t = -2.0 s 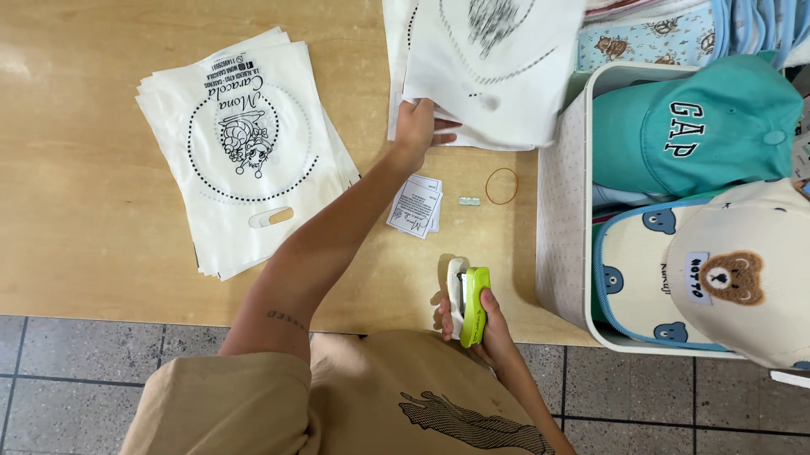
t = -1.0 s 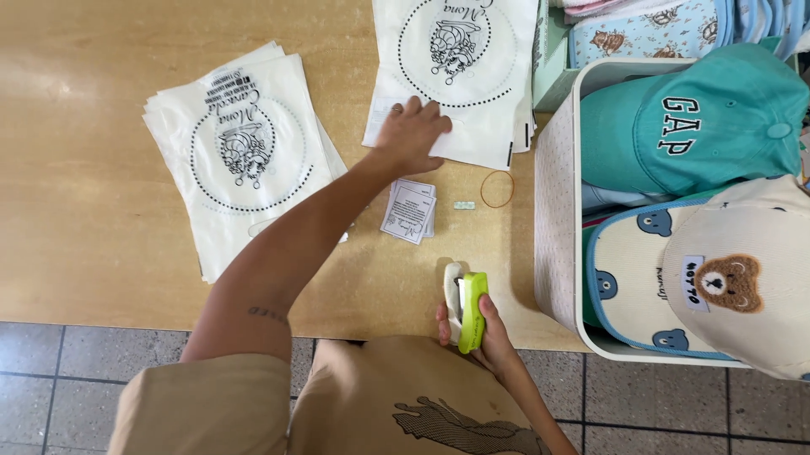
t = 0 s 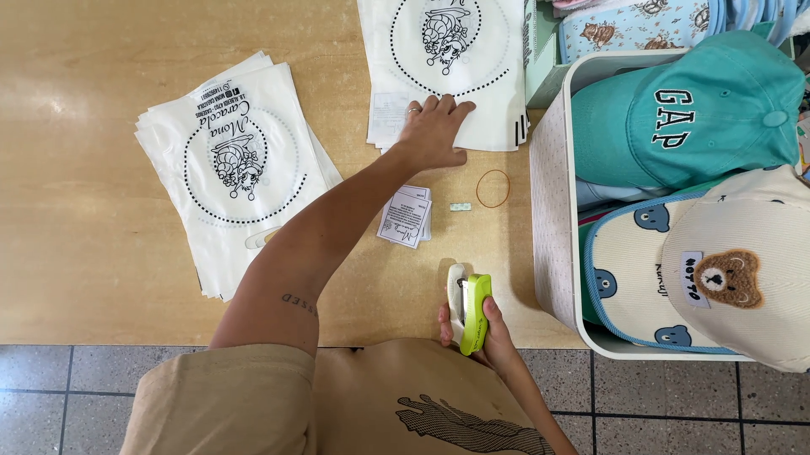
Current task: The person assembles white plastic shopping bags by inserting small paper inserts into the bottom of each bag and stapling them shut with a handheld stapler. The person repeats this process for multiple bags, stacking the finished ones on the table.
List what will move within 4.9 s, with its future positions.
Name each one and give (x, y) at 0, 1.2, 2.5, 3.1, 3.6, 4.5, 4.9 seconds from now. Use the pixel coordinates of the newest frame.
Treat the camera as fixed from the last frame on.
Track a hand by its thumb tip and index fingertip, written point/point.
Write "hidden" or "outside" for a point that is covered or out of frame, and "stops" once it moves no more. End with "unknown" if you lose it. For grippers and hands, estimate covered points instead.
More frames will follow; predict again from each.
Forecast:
green and white stapler: (470, 310) (470, 311) (464, 305) (445, 289) (454, 273) (441, 276) (441, 276)
white printed plastic bag: (447, 48) (440, 48) (442, 65) stops
small printed paper card: (404, 216) (404, 216) (404, 216) (385, 214) (277, 274) (334, 283) (339, 275)
left hand: (462, 152)/(470, 107) (475, 124)/(481, 79) (412, 212)/(416, 174) (374, 220)/(383, 221) (254, 265)/(260, 277) (222, 272)/(224, 270) (237, 274)/(234, 272)
right hand: (489, 300)/(443, 292) (490, 301)/(452, 297) (483, 293)/(449, 279) (448, 284)/(456, 271) (472, 262)/(482, 283) (330, 281)/(335, 291) (339, 273)/(343, 282)

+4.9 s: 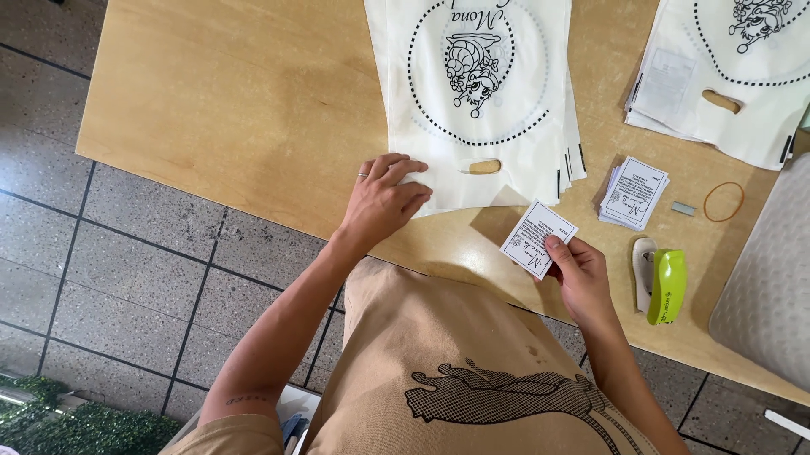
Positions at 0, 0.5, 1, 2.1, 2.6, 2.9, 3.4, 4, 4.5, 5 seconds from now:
white printed plastic bag: (472, 76) (471, 76) (470, 84) (539, 65) (527, 83) (522, 78) (520, 70) (517, 79) (519, 78) (513, 73)
small printed paper card: (538, 239) (531, 241) (536, 250) (558, 189) (496, 199) (480, 197) (466, 185) (459, 188) (455, 191) hidden
left hand: (425, 197)/(422, 195) (430, 197)/(423, 195) (449, 123)/(440, 121) (538, 158)/(536, 155) (498, 197)/(460, 136) (479, 204)/(445, 143) (448, 174)/(441, 141) (448, 181)/(441, 155) (439, 188)/(429, 154) (456, 205)/(438, 165)
right hand: (548, 239)/(539, 246) (543, 241)/(536, 247) (549, 248)/(532, 248) (575, 177)/(559, 203) (508, 190)/(515, 208) (487, 189)/(490, 209) (460, 204)/(473, 173) (476, 188)/(465, 182) (454, 205)/(457, 183) (473, 186)/(459, 182)

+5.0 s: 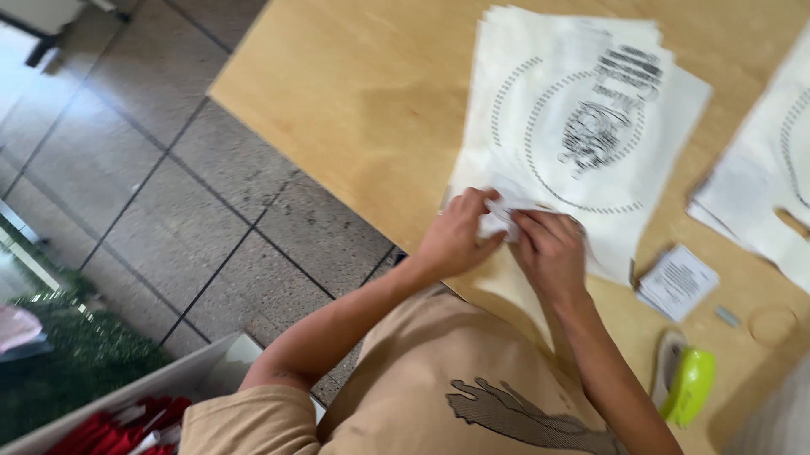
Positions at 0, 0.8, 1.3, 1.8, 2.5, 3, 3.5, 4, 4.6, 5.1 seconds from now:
green and white stapler: (685, 380) (685, 380) (685, 380) (685, 380) (681, 375) (541, 271) (536, 246) (537, 248) (525, 259) (532, 265)
white printed plastic bag: (592, 136) (587, 138) (592, 132) (596, 132) (599, 126) (602, 124) (597, 134) (606, 131) (601, 143) (601, 156)
left hand: (503, 235)/(498, 195) (493, 200)/(505, 205) (514, 216)/(534, 212) (495, 204)/(511, 200) (481, 198)/(486, 214) (511, 203)/(506, 209) (510, 214)/(511, 218) (520, 219)/(506, 178) (501, 224)/(503, 202) (501, 225)/(500, 201)
right hand: (523, 224)/(512, 216) (527, 215)/(518, 208) (525, 218)/(525, 209) (533, 218)/(522, 207) (659, 384)/(684, 411) (566, 263)/(547, 265) (555, 235)/(546, 239) (545, 236)/(548, 233) (549, 237)/(530, 245) (549, 241)/(518, 253)

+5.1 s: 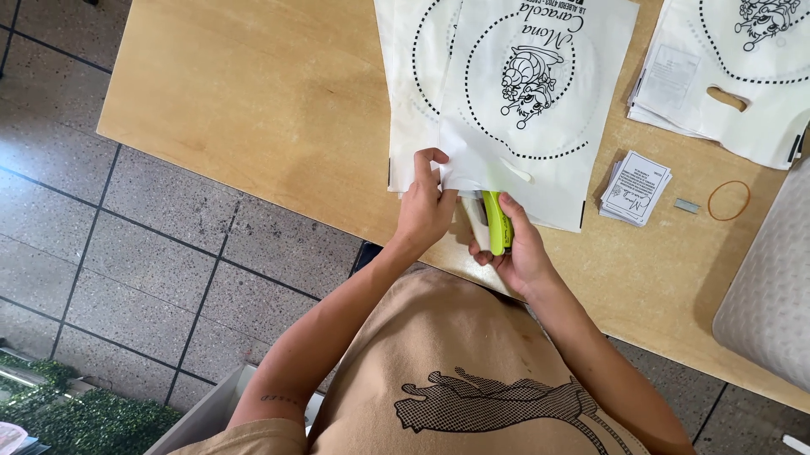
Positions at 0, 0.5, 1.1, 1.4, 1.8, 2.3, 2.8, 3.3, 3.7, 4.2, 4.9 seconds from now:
green and white stapler: (491, 220) (484, 222) (519, 196) (509, 221) (490, 209) (485, 220) (482, 226) (486, 228) (514, 263) (649, 301) (672, 314)
white printed plastic bag: (528, 88) (521, 86) (513, 77) (512, 72) (512, 77) (518, 79) (521, 81) (527, 83) (532, 76) (636, 15) outside
left hand: (452, 188)/(443, 164) (445, 188)/(440, 166) (447, 194)/(438, 169) (452, 192)/(444, 168) (453, 192)/(444, 175) (461, 185)/(446, 175) (492, 188)/(480, 218) (494, 194)/(480, 219) (485, 169)/(467, 178) (651, 21)/(638, 19) outside
right hand: (502, 190)/(476, 210) (495, 195)/(495, 207) (519, 176)/(521, 179) (518, 207)/(511, 213) (495, 196)/(506, 208) (489, 198)/(501, 210) (483, 205)/(493, 218) (485, 212)/(498, 223) (513, 266)/(525, 265) (639, 306)/(645, 293) (636, 316)/(657, 296)

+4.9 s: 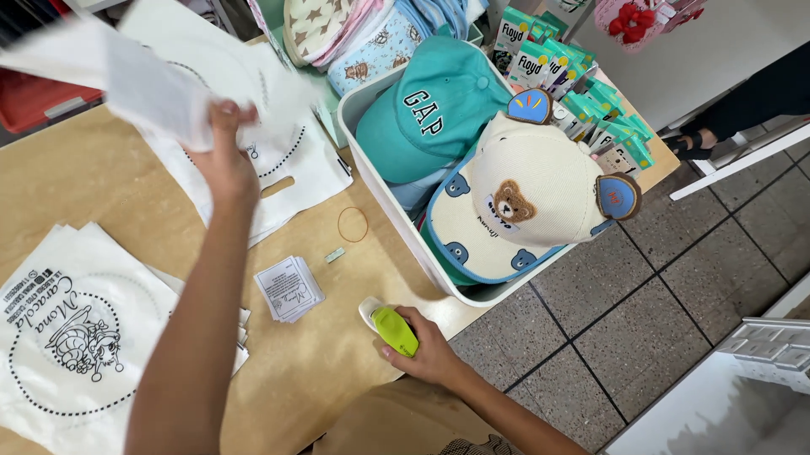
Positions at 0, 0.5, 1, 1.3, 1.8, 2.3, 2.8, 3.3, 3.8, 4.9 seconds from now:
green and white stapler: (390, 329) (394, 320) (394, 319) (395, 318) (394, 319) (395, 318) (394, 318) (395, 318) (395, 318) (381, 304)
white printed plastic bag: (158, 78) (229, 131) (241, 130) (237, 117) (240, 121) (238, 127) (238, 129) (246, 133) (242, 130) (230, 143)
left hand: (229, 107)/(212, 107) (244, 166)/(246, 158) (237, 138)/(242, 116) (255, 175)/(250, 169) (296, 193)/(306, 215) (317, 211)/(311, 163) (312, 222)/(303, 163) (307, 220)/(311, 161) (316, 201)/(310, 163) (293, 306)/(291, 305)
right hand: (384, 349)/(390, 313) (390, 339)/(392, 308) (391, 336)/(392, 307) (392, 336)/(393, 308) (393, 338)/(393, 311) (393, 338)/(394, 312) (392, 339)/(394, 312) (392, 339)/(393, 312) (390, 338)/(394, 312) (357, 312)/(355, 295)

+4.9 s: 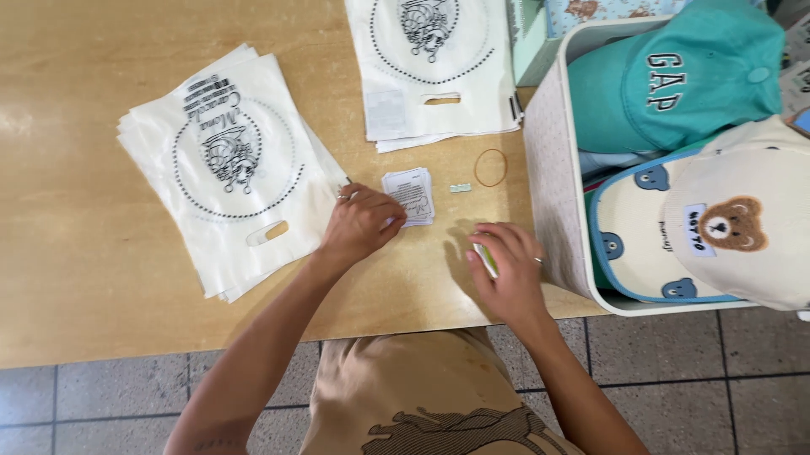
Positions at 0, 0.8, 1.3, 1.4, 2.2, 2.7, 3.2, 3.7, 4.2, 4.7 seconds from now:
green and white stapler: (485, 259) (499, 268) (499, 268) (499, 268) (499, 268) hidden hidden hidden hidden hidden
white printed plastic bag: (233, 159) (233, 159) (233, 159) (233, 159) (233, 159) (235, 157) (217, 171) (214, 177) (223, 162) (203, 166)
small printed paper card: (409, 197) (409, 203) (336, 263) (317, 271) (300, 285) (323, 252) (334, 231) (270, 235) (290, 247) (315, 221)
left hand: (401, 218)/(400, 216) (386, 219)/(391, 221) (314, 288)/(320, 293) (302, 305)/(306, 300) (225, 278)/(218, 269) (222, 270)/(226, 263) (222, 263)/(226, 260) (239, 286)/(236, 265) (219, 262)/(228, 256) (166, 246)/(169, 230)
right hand: (465, 254)/(470, 238) (379, 304)/(379, 303) (359, 273)/(348, 284) (341, 283)/(334, 293) (319, 294)/(322, 303) (337, 260)/(341, 267) (343, 231)/(335, 223) (270, 243)/(250, 223) (301, 247)/(307, 246) (333, 220)/(335, 219)

